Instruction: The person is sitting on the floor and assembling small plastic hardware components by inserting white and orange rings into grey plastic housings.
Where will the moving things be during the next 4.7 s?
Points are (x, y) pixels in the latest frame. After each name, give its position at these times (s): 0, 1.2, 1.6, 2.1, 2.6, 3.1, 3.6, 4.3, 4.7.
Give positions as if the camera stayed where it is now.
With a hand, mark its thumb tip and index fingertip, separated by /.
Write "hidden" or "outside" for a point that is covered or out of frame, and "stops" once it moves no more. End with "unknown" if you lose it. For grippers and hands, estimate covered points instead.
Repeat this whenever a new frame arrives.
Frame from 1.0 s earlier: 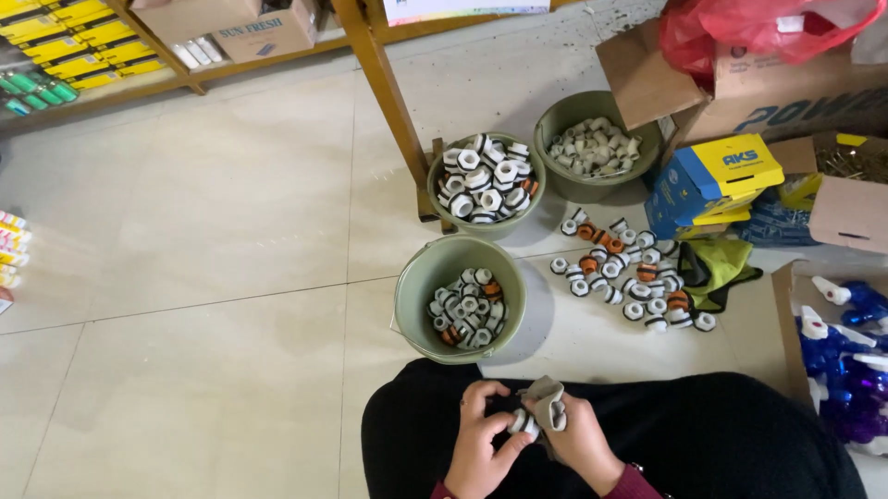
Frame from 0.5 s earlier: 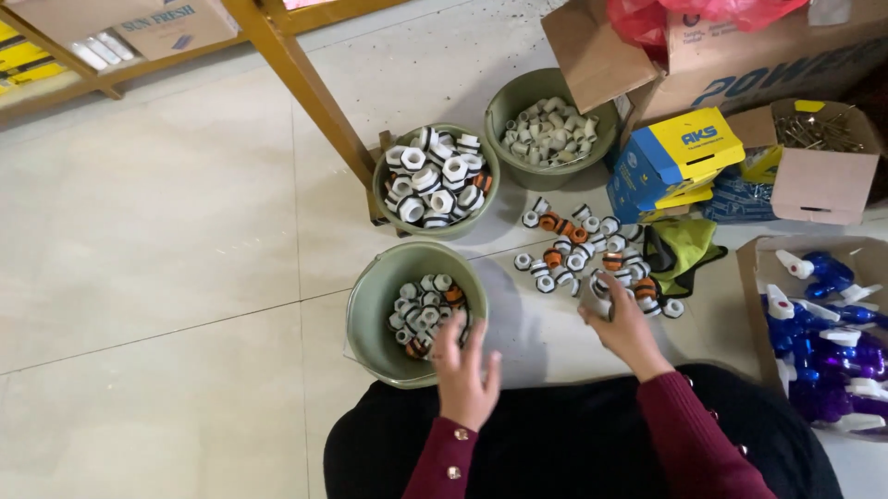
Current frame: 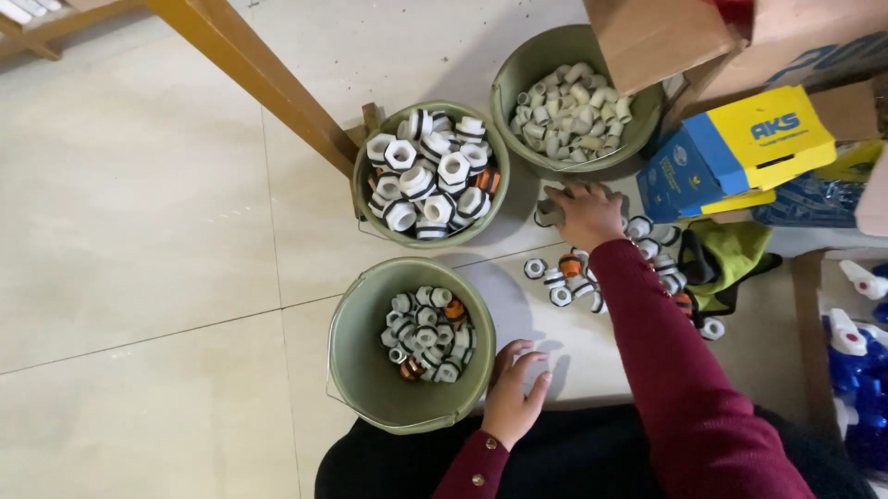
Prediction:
grey cloth: (551, 211) (567, 363) (596, 403) (566, 419) (539, 429) (543, 455) (596, 414) (568, 410) (532, 449)
white plastic fitting with black ring: hidden hidden hidden hidden hidden hidden (548, 427) (551, 445) (549, 444)
bunch of white and orange fittings: (572, 263) (569, 391) (563, 398) stops
left hand: (546, 374)/(547, 360) (534, 376)/(523, 348) (532, 382)/(540, 369) (556, 423)/(569, 411) (543, 431)/(544, 403) (532, 422)/(536, 401) (548, 444)/(545, 407) (567, 465)/(552, 415) (546, 419)/(551, 438)
right hand: (566, 223)/(550, 188) (596, 358)/(565, 339) (605, 395)/(640, 353) (583, 404)/(576, 381) (553, 455)/(545, 409) (571, 458)/(550, 446) (594, 408)/(584, 399) (567, 418)/(576, 409) (528, 482)/(522, 415)

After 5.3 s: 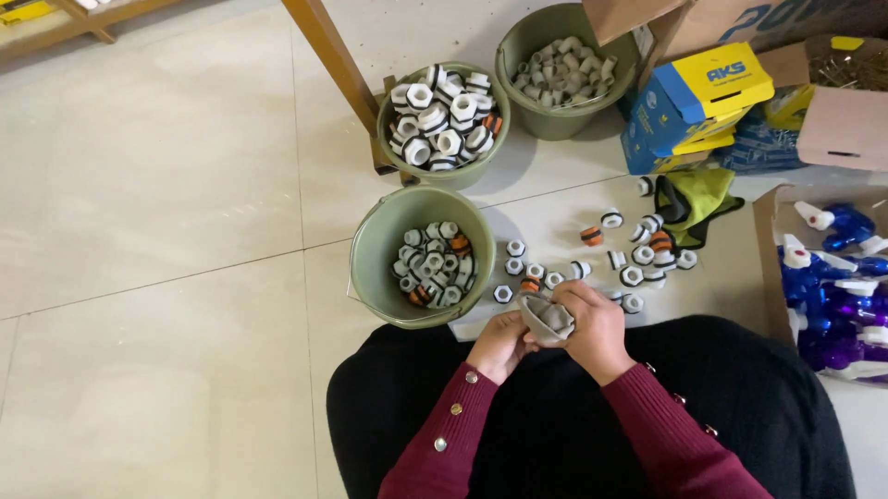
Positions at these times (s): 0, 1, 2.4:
grey cloth: (547, 319) (587, 254) (557, 316)
left hand: (537, 316)/(540, 327) (515, 353)/(498, 338) (545, 320)/(538, 297)
right hand: (525, 341)/(552, 305) (589, 232)/(590, 241) (555, 304)/(548, 295)

